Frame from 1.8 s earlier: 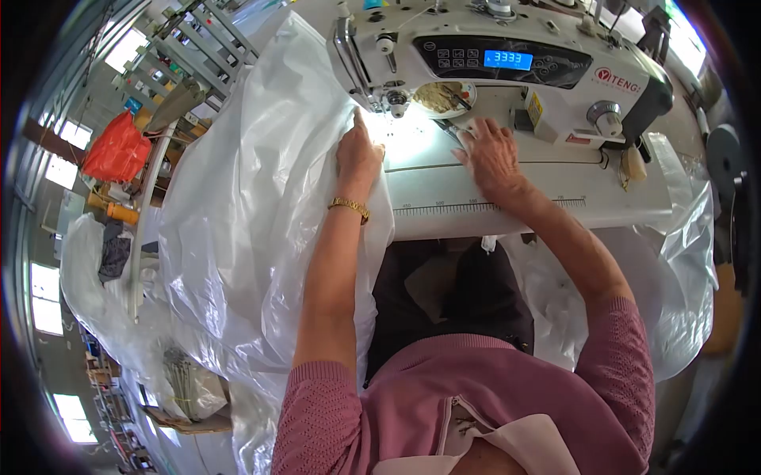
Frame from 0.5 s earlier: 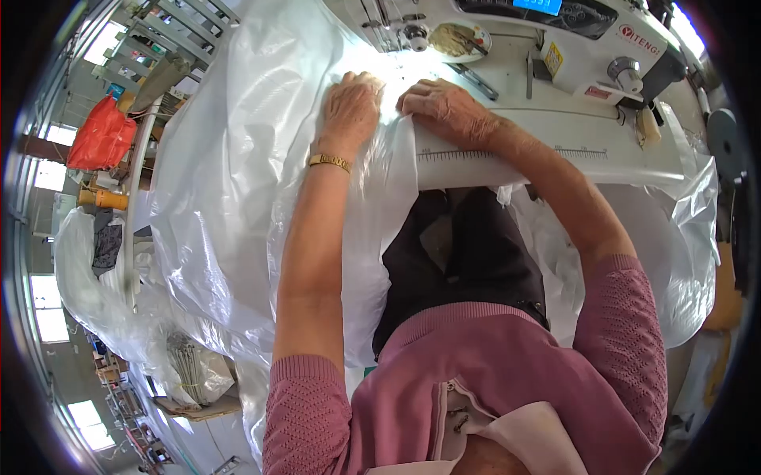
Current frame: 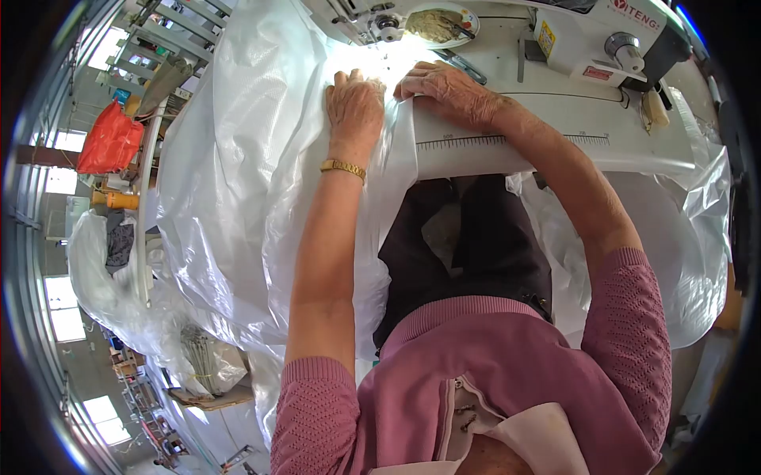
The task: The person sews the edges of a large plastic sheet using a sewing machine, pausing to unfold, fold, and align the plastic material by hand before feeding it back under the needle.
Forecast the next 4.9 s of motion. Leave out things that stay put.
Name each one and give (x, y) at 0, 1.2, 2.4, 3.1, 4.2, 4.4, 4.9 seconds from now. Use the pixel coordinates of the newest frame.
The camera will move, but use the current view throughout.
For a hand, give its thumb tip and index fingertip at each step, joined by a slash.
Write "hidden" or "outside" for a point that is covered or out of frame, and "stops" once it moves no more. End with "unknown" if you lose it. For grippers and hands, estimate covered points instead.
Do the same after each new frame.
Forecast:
large translucent white plastic sheet: (264, 166) (267, 187) (340, 270) (324, 293) (337, 296) (329, 293) (328, 263)
left hand: (382, 87)/(378, 87) (358, 77)/(354, 61) (237, 254)/(232, 249) (359, 341)/(344, 291) (194, 371)/(187, 372) (186, 367)/(181, 349) (344, 321)/(334, 295)
right hand: (417, 100)/(405, 95) (430, 131)/(416, 114) (513, 235)/(491, 212) (426, 377)/(384, 340) (660, 146)/(679, 138) (589, 173)/(594, 142) (468, 267)/(443, 249)

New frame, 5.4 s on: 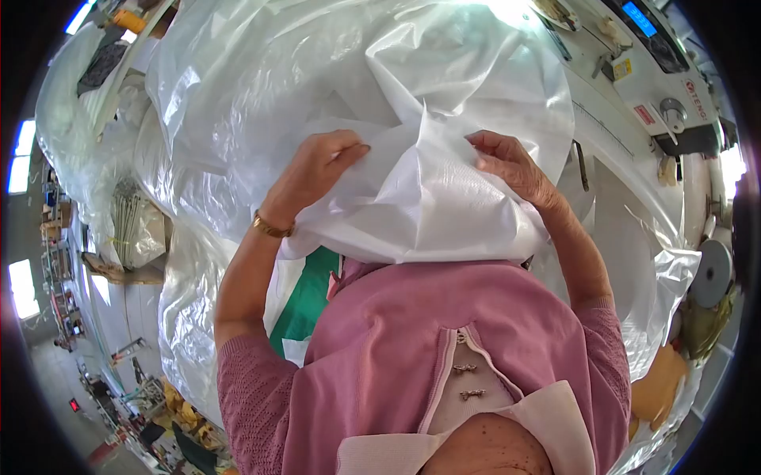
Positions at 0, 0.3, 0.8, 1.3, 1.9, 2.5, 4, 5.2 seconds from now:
large translucent white plastic sheet: (363, 113) (370, 109) (348, 88) (334, 74) (348, 38) outside (313, 58) (326, 6)
left hand: (366, 151)/(361, 152) (308, 128)/(290, 138) (426, 171)/(433, 156) (389, 125)/(378, 106) (339, 112)/(331, 106) (211, 6)/(202, 6) (269, 204)/(273, 185) unknown
right hand: (472, 161)/(457, 146) (512, 151)/(522, 153) (463, 78)/(456, 35) (399, 80)/(399, 69) (317, 82)/(319, 75) (340, 21)/outside (405, 138)/(395, 147) (277, 136)/(257, 132)

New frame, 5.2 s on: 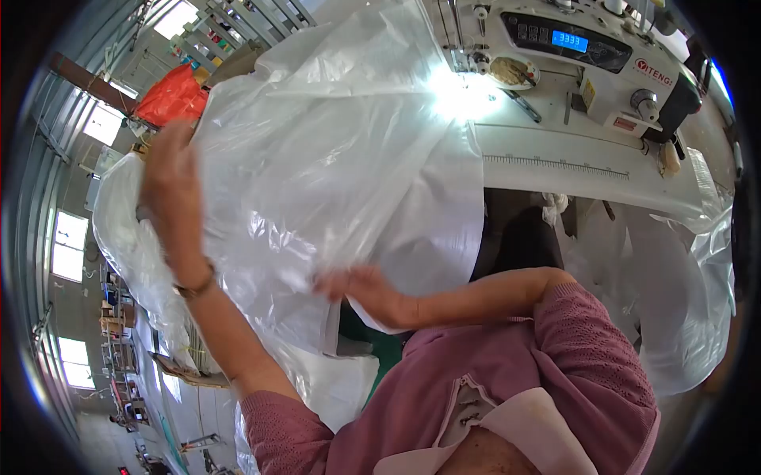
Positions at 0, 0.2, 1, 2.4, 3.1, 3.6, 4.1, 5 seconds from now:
large translucent white plastic sheet: (333, 172) (340, 187) (349, 216) (359, 197) (359, 225) (348, 239) (329, 222) (351, 239)
left hand: (187, 147)/(186, 123) (356, 251)/(360, 233) (390, 259)/(388, 249) (412, 291)/(418, 288) (431, 297)/(439, 287) (439, 300)/(438, 300) (384, 297)/(384, 292) (427, 314)/(430, 302)
right hand: (327, 284)/(313, 279) (388, 389)/(365, 377) (415, 269)/(411, 272) (367, 246)/(356, 230) (461, 293)/(465, 288) (444, 337)/(446, 330) (421, 233)/(416, 222) (463, 136)/(456, 134)

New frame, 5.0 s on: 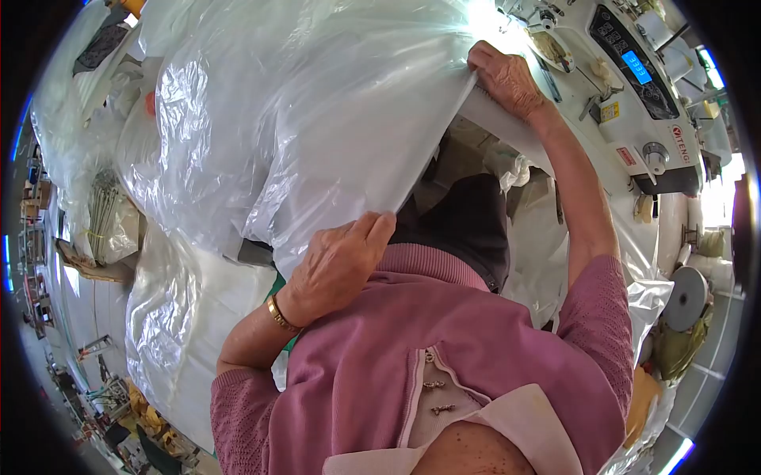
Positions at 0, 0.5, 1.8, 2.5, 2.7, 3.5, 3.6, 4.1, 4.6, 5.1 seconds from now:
large translucent white plastic sheet: (303, 119) (327, 83) (363, 50) (335, 95) (347, 107) (342, 143) (342, 143) (343, 151) (332, 165) (348, 100)
left hand: (371, 244)/(381, 230) (383, 233)/(407, 212) (438, 77)/(440, 61) (392, 202)/(384, 194) (391, 207)/(389, 203) (370, 231)/(377, 231) (374, 233)/(375, 235) (423, 301)/(425, 297) (401, 320)/(406, 306) (415, 262)/(397, 207)
right hand: (479, 68)/(473, 62) (483, 66)/(489, 58) (521, 43)/(526, 32) (495, 210)/(504, 184) (451, 243)/(437, 229) (483, 288)/(482, 280) (476, 285)/(476, 277) (426, 295)/(414, 291) (424, 294)/(397, 291) (423, 288)/(400, 264)

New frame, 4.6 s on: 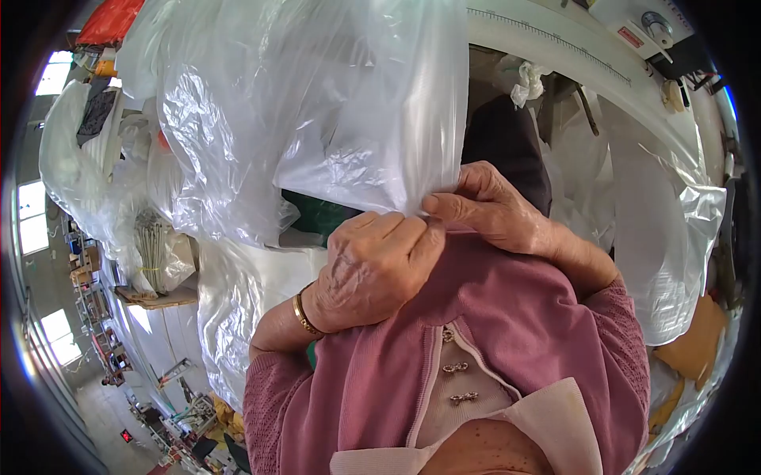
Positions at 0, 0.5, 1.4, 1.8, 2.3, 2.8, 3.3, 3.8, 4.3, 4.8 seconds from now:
large translucent white plastic sheet: (303, 107) (282, 45) (285, 122) (286, 132) (294, 122) (288, 131) (288, 137) (283, 144) (281, 145) (272, 104)
left hand: (423, 245)/(423, 228) (426, 182)/(392, 133) (362, 277)/(381, 237) (285, 196)/(373, 183) (380, 189)/(397, 189) (383, 218)/(381, 197) (380, 205)/(380, 187) (372, 217)/(390, 206) (335, 373)/(302, 307) (357, 222)/(360, 210)
right hand: (431, 206)/(406, 211) (386, 172)/(355, 154) (364, 212)/(354, 207) (358, 224)/(354, 225) (382, 224)/(396, 232) (398, 241)/(411, 233) (405, 218)/(425, 208) (382, 176)/(379, 205) (366, 192)/(367, 204) (355, 183)/(353, 200)

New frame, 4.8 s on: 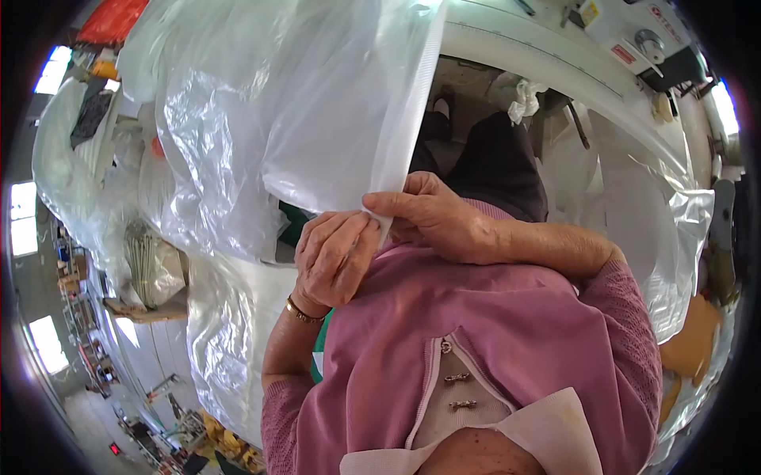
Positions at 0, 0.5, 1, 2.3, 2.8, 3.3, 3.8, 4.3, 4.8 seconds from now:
large translucent white plastic sheet: (285, 113) (297, 60) (290, 47) outside outside outside outside outside outside
left hand: (368, 237)/(373, 224) (411, 247)/(408, 251) (400, 220)/(400, 224) (439, 45)/(442, 49) outside outside outside outside outside
right hand: (368, 197)/(365, 214) (363, 84)/(349, 89) (448, 95)/(442, 99) (453, 8)/outside outside outside outside outside outside

